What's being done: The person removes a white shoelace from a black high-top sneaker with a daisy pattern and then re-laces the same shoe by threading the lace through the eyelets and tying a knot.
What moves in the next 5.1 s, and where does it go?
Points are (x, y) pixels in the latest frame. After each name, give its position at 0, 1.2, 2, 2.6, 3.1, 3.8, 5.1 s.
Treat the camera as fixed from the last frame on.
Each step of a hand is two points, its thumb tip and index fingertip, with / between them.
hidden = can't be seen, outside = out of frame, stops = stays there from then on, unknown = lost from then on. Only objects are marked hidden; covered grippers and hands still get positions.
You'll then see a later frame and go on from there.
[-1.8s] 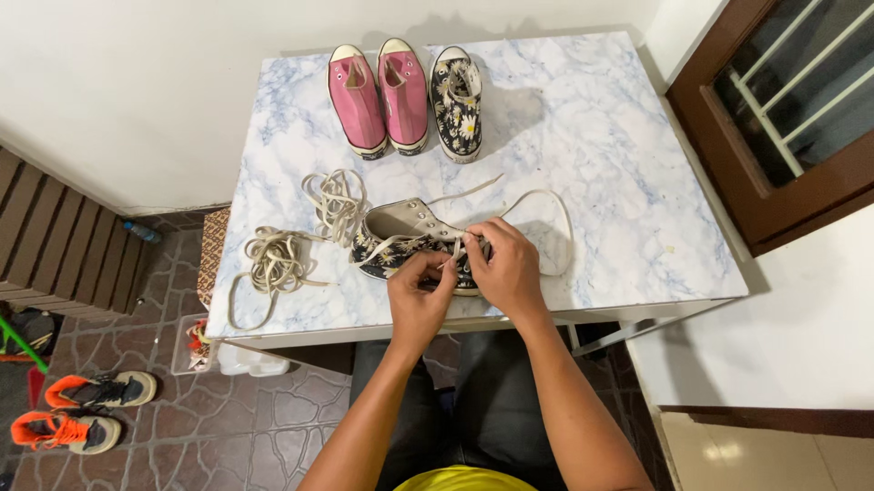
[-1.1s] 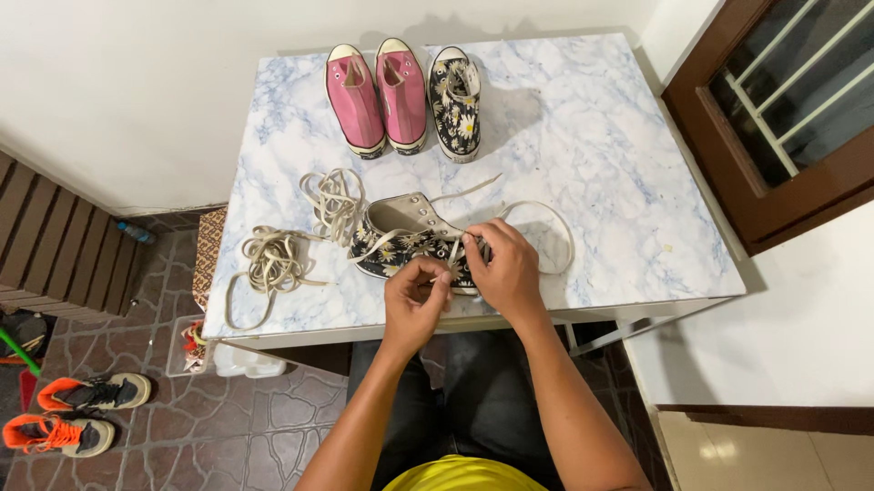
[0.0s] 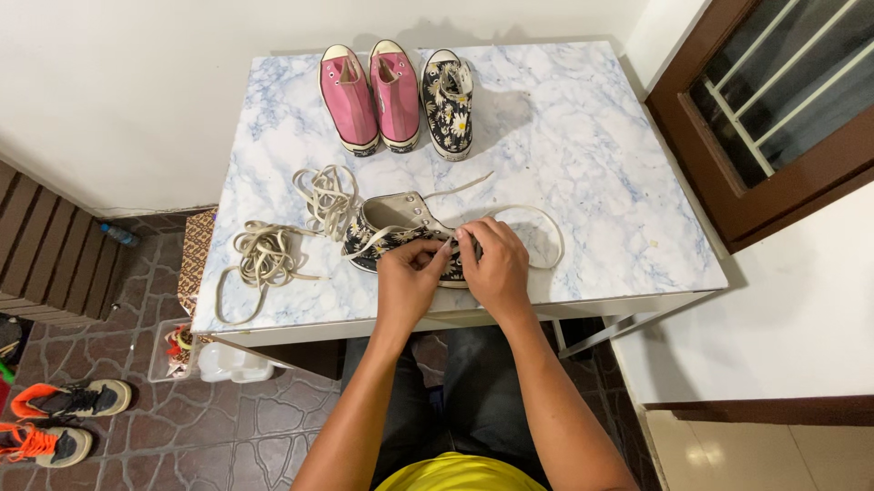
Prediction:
left hand: (446, 249)/(446, 248) (411, 298)/(409, 297) (439, 259)/(434, 255) (424, 288)/(420, 281) (417, 313)/(413, 307) (440, 261)/(434, 259) (447, 266)/(432, 255)
right hand: (460, 231)/(463, 233) (458, 232)/(463, 236) (459, 242)/(462, 235) (459, 241)/(465, 237) (460, 242)/(463, 238) (460, 241)/(463, 236) (495, 244)/(491, 224)

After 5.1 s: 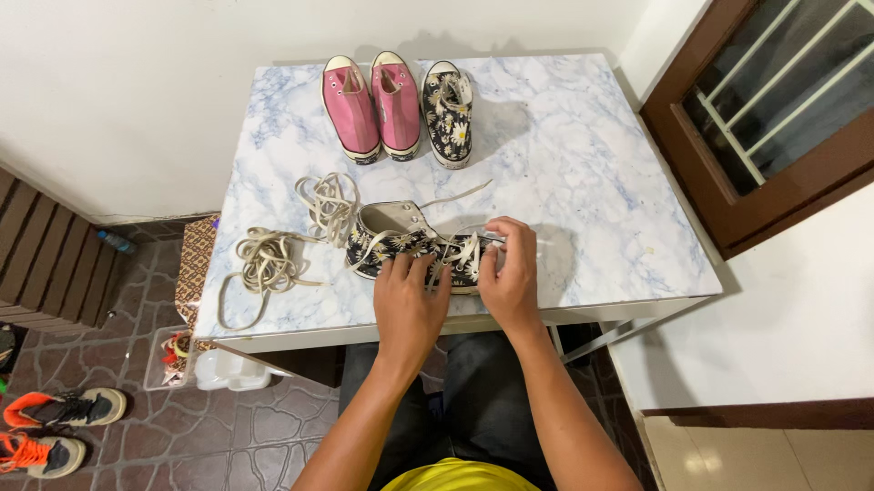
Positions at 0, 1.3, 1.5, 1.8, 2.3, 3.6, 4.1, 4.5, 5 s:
left hand: (446, 270)/(431, 258) (409, 318)/(402, 316) (421, 316)/(405, 311) (446, 271)/(435, 260) (430, 285)/(425, 281) (411, 338)/(400, 335) (408, 339)/(399, 336) (442, 284)/(426, 268) (437, 259)/(433, 254)
right hand: (493, 248)/(489, 228) (486, 250)/(483, 241) (484, 248)/(481, 242) (469, 246)/(476, 237) (469, 247)/(473, 237) (467, 252)/(470, 240) (469, 251)/(473, 247) (465, 250)/(469, 244) (462, 247)/(457, 233)

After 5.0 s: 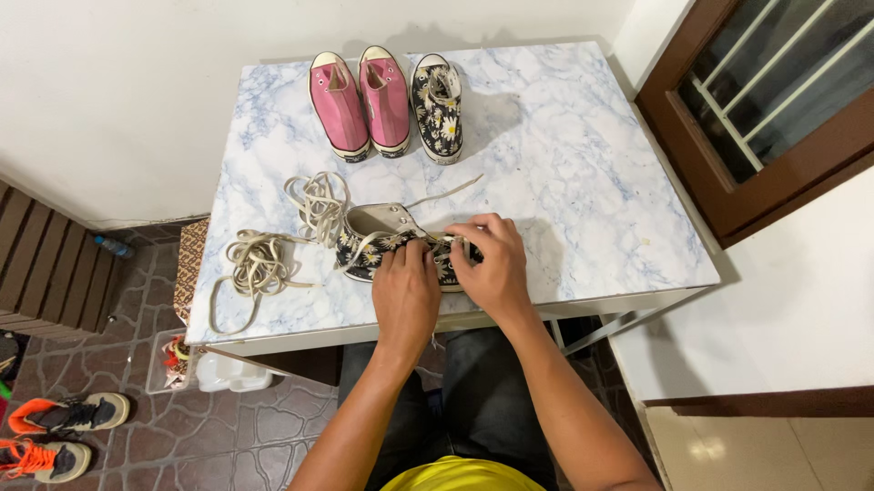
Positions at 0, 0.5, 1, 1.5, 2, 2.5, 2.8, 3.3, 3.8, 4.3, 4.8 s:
black daisy-pattern high-top sneaker: (407, 250) (407, 250) (406, 251) (406, 247) (408, 251) (413, 248) (413, 245) (411, 242) (421, 240) (427, 251) (424, 253)
white shoelace: (438, 247) (438, 245) (440, 247) (451, 247) (449, 248) (446, 248) (445, 250) (448, 250) (444, 252) (436, 268) (426, 266)
left hand: (431, 257)/(427, 253) (427, 255)/(425, 244) (437, 257)/(433, 248) (433, 248)/(429, 248) (425, 257)/(423, 256) (427, 247)/(406, 223) (413, 253)/(395, 243) (445, 258)/(438, 230) (442, 274)/(422, 259) (417, 281)/(424, 254) (402, 263)/(413, 233)
right hand: (456, 245)/(451, 231) (454, 242)/(446, 234) (446, 239)/(452, 238) (452, 226)/(450, 231) (460, 245)/(452, 239) (468, 240)/(459, 231) (466, 241)/(457, 231) (463, 245)/(457, 234) (466, 257)/(461, 246) (453, 278)/(450, 253) (433, 256)/(436, 256)

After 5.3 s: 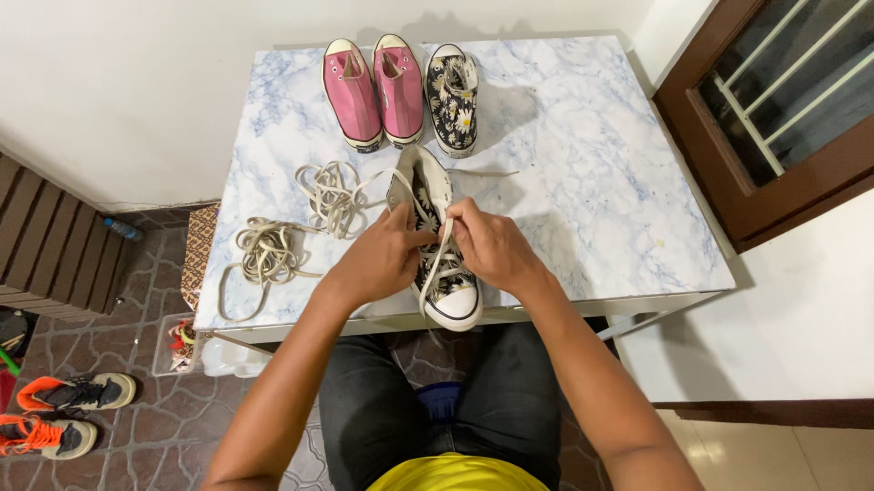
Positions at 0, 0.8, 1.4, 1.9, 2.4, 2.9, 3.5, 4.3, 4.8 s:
black daisy-pattern high-top sneaker: (433, 239) (442, 254) stops
white shoelace: (440, 254) (447, 262) (446, 262) (444, 261) (460, 292) (474, 355) (442, 324) (442, 326) (460, 401)
left hand: (412, 256)/(438, 239) (430, 258)/(430, 252) (415, 265)/(414, 262) (409, 241)/(401, 243) outside/(301, 478) (468, 370)/(459, 365) (464, 402)/(449, 333) (450, 390)/(451, 366) (469, 444)/(479, 435)
right hand: (453, 224)/(454, 217) (470, 223)/(468, 222) (472, 224)/(466, 225) (468, 223)/(463, 217) (550, 236)/(535, 245) (559, 355)/(520, 363) (437, 356)/(432, 371) (472, 300)/(471, 283) (602, 241)/(592, 224)

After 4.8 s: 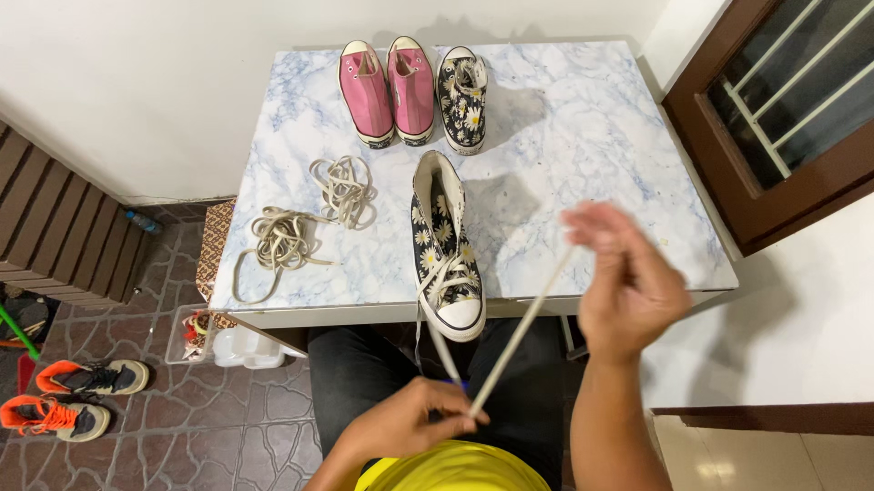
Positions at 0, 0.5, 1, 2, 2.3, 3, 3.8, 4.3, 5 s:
black daisy-pattern high-top sneaker: (444, 244) (444, 244) (444, 244) (449, 253) (456, 258) (461, 247) (459, 253) stops
white shoelace: (464, 382) (513, 354) (589, 303) (455, 274) (450, 270) (461, 259) (451, 258) stops
left hand: (472, 429)/(482, 421) (472, 408)/(496, 351) (451, 376)/(461, 348) (430, 241)/(433, 229) (435, 239)/(436, 231) (430, 243)/(432, 245) (440, 234)/(439, 233) (438, 237)/(438, 232) (441, 242)/(442, 233)
right hand: (605, 226)/(596, 210) (599, 206)/(595, 186) (694, 153)/(688, 128) (450, 239)/(451, 228) (456, 243)/(457, 232) (462, 251)/(465, 243) (458, 246)/(466, 249) (457, 245)/(462, 245) (455, 247)/(459, 249)

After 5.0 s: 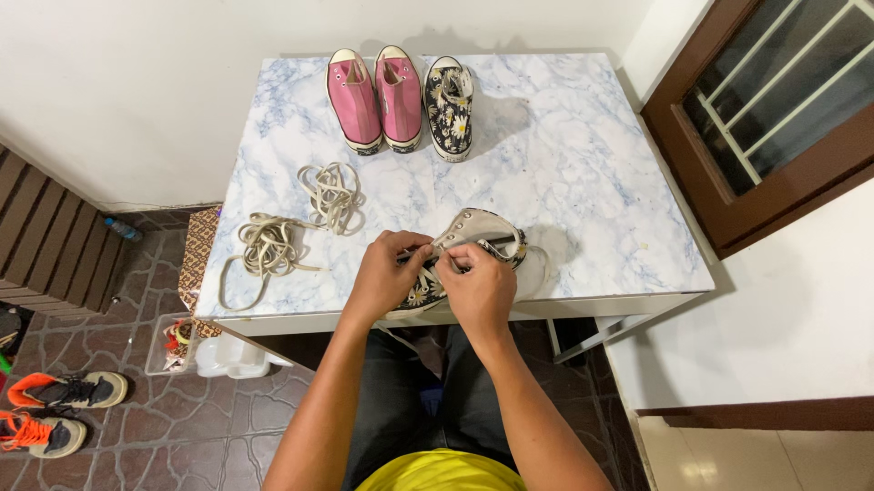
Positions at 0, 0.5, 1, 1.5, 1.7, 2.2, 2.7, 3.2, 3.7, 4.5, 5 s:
black daisy-pattern high-top sneaker: (447, 263) (446, 265) (444, 266) (445, 266) (448, 263) (439, 252) (424, 243) (407, 244) (410, 238) stops
white shoelace: (436, 262) (439, 258) (438, 262) (438, 260) (444, 259) (469, 216) (428, 253) stops
left hand: (429, 250)/(430, 241) (434, 253)/(437, 242) (435, 252)/(434, 244) (433, 250)/(433, 242) (429, 245)/(424, 238) (417, 238)/(412, 236) (407, 247)/(411, 252) (423, 254)/(424, 263) (420, 249)/(426, 256) (420, 261)/(424, 259) (416, 268)/(420, 267)
right hand: (442, 254)/(446, 257) (447, 256)/(451, 251) (445, 255)/(447, 248) (446, 252)/(448, 246) (445, 276)/(443, 264) (562, 172)/(558, 167) (440, 284)/(456, 244) (479, 275)/(481, 240) (434, 251)/(433, 229) (432, 246)/(432, 240) (433, 246)/(433, 243)

